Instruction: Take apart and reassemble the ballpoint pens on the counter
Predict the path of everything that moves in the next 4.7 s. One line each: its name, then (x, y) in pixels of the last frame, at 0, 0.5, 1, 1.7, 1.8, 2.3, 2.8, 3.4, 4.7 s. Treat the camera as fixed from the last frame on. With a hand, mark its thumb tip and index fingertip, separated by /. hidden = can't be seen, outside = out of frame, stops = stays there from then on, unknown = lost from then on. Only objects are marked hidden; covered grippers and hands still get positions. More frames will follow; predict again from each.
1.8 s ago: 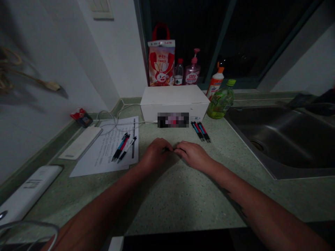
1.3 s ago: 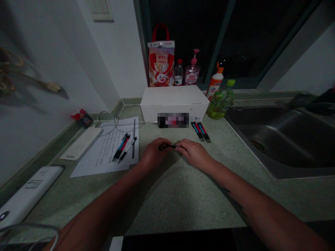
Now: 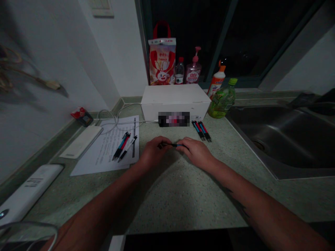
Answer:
blue ballpoint pen: (176, 145) (177, 146) (182, 143) (183, 145) (183, 145) (182, 138) (208, 129) (207, 130) (209, 132)
white ballpoint pen barrel: (131, 144) (131, 144) (131, 144) (131, 144) (131, 144) (131, 144) (131, 144) hidden (180, 145)
black pen grip section: (122, 156) (122, 156) (122, 156) (122, 156) (122, 156) (122, 156) (122, 156) hidden (170, 145)
left hand: (170, 146)/(170, 146) (169, 147)/(171, 148) (174, 155)/(177, 156) (180, 163)/(183, 164) (181, 163)/(183, 164) (179, 159)/(183, 158) (169, 150)/(173, 146) (131, 139)/(132, 139) (168, 143)/(169, 151)
right hand: (177, 148)/(176, 149) (177, 147)/(176, 151) (183, 135)/(184, 131) (182, 137)/(182, 131) (182, 137)/(182, 130) (178, 141)/(176, 136) (209, 128)/(209, 125) (208, 128)/(208, 126) (179, 146)/(176, 146)

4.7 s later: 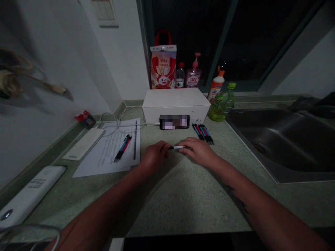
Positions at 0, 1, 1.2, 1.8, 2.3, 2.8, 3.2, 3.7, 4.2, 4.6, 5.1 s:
white ballpoint pen barrel: (180, 147) (181, 148) (181, 149) (180, 148) (183, 145) (184, 140) (175, 150) (179, 146) (180, 147) (176, 146) (175, 144)
black pen grip section: (170, 148) (172, 150) (171, 150) (168, 149) (166, 148) (170, 155) (171, 162) (171, 162) (171, 162) (170, 159) (168, 150)
thin white pen refill: hidden hidden hidden hidden (174, 147) (181, 156) (181, 160) (181, 160) (181, 160) (179, 159) (174, 150)
left hand: (168, 145)/(169, 153) (171, 151)/(173, 149) (171, 151)/(172, 151) (171, 151)/(172, 150) (167, 149)/(170, 148) (170, 157)/(173, 156) (171, 153)/(172, 148) (168, 151)/(171, 152) (171, 156)/(171, 156) (170, 159)/(170, 161) (166, 152)/(167, 152)
right hand: (179, 149)/(176, 148) (180, 150)/(177, 150) (179, 151)/(177, 150) (178, 150)/(174, 148) (181, 146)/(177, 145) (186, 141)/(180, 139) (177, 149)/(172, 149) (179, 147)/(176, 146) (180, 148)/(178, 146) (176, 148)/(175, 146) (179, 152)/(178, 153)

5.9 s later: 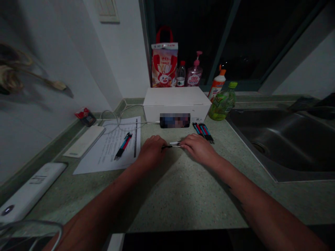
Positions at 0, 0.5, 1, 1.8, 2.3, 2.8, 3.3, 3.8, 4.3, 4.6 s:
black pen grip section: (167, 146) (165, 147) (167, 151) (171, 148) (175, 145) (175, 145) (178, 147) (179, 146) (180, 160) (180, 162)
thin white pen refill: (176, 146) (180, 143) (178, 146) (176, 154) stops
left hand: (164, 148)/(165, 147) (163, 149)/(163, 150) (164, 152)/(165, 152) (168, 150)/(169, 150) (167, 146)/(171, 146) (167, 145)/(170, 147) (169, 148)/(172, 148) (168, 147)/(170, 147) (163, 151)/(167, 151) (165, 153)/(168, 154)
right hand: (181, 146)/(180, 146) (187, 142)/(186, 144) (185, 145)/(184, 146) (178, 153)/(178, 149) (181, 145)/(180, 149) (177, 145)/(178, 146) (176, 148)/(173, 145) (178, 149)/(175, 147) (176, 165)/(173, 160) (177, 167)/(177, 163)

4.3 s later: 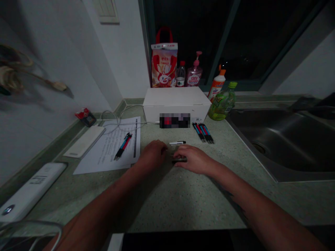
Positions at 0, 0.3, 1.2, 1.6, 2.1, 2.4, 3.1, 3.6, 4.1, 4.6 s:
black pen grip section: (180, 160) (180, 162) (179, 148) (176, 147) (178, 146) (178, 146) (178, 146) (182, 163) stops
left hand: (163, 151)/(167, 151) (165, 153)/(168, 155) (172, 151)/(173, 150) (173, 149)/(173, 149) (172, 148)/(172, 147) (172, 147)/(172, 147) (171, 147)/(172, 147) (174, 163)/(177, 162) (171, 153)/(173, 155) (166, 153)/(168, 155)
right hand: (176, 165)/(173, 160) (177, 167)/(176, 163) (177, 150)/(178, 150) (177, 148)/(176, 148) (177, 149)/(176, 146) (177, 149)/(176, 146) (176, 149)/(176, 147) (182, 151)/(182, 152) (184, 153)/(183, 155) (186, 153)/(185, 154)

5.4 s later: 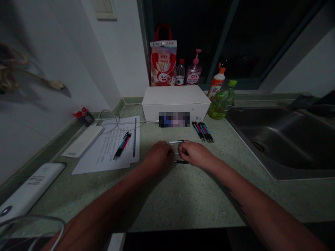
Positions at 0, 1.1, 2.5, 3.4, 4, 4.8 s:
white ballpoint pen barrel: (176, 142) (177, 144) (190, 135) (180, 139) (182, 136) (181, 141)
black pen grip section: (182, 162) (182, 162) (182, 162) (182, 162) (162, 136) (170, 143)
thin white pen refill: (176, 153) (176, 153) (176, 136) (173, 138) (172, 136) hidden
left hand: (170, 152)/(171, 156) (166, 144)/(167, 148) (165, 138)/(168, 140) (176, 151)/(176, 145) (162, 138)/(164, 139) (168, 143)/(170, 144)
right hand: (183, 154)/(181, 155) (180, 145)/(179, 144) (189, 135)/(189, 135) (186, 142)/(178, 138) (189, 138)/(182, 137) (181, 143)/(178, 142)

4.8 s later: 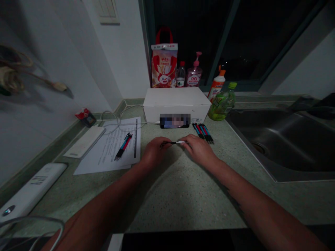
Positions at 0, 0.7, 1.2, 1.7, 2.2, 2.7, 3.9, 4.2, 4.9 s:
black pen grip section: (171, 144) (171, 145) (172, 145) (173, 145) (173, 145) (173, 145) (180, 152) stops
left hand: (168, 144)/(171, 145) (170, 148)/(172, 144) (169, 144)/(170, 145) (169, 144)/(169, 144) (169, 144)/(169, 145) (170, 144)/(169, 145) (179, 159)/(177, 158) (179, 160)/(178, 159) (177, 157)/(178, 156)
right hand: (181, 144)/(179, 143) (178, 146)/(176, 148) (179, 146)/(177, 147) (179, 145)/(177, 146) (179, 145)/(177, 146) (179, 146)/(177, 147) (184, 136)/(184, 127) (183, 137)/(183, 127) (177, 143)/(176, 135)

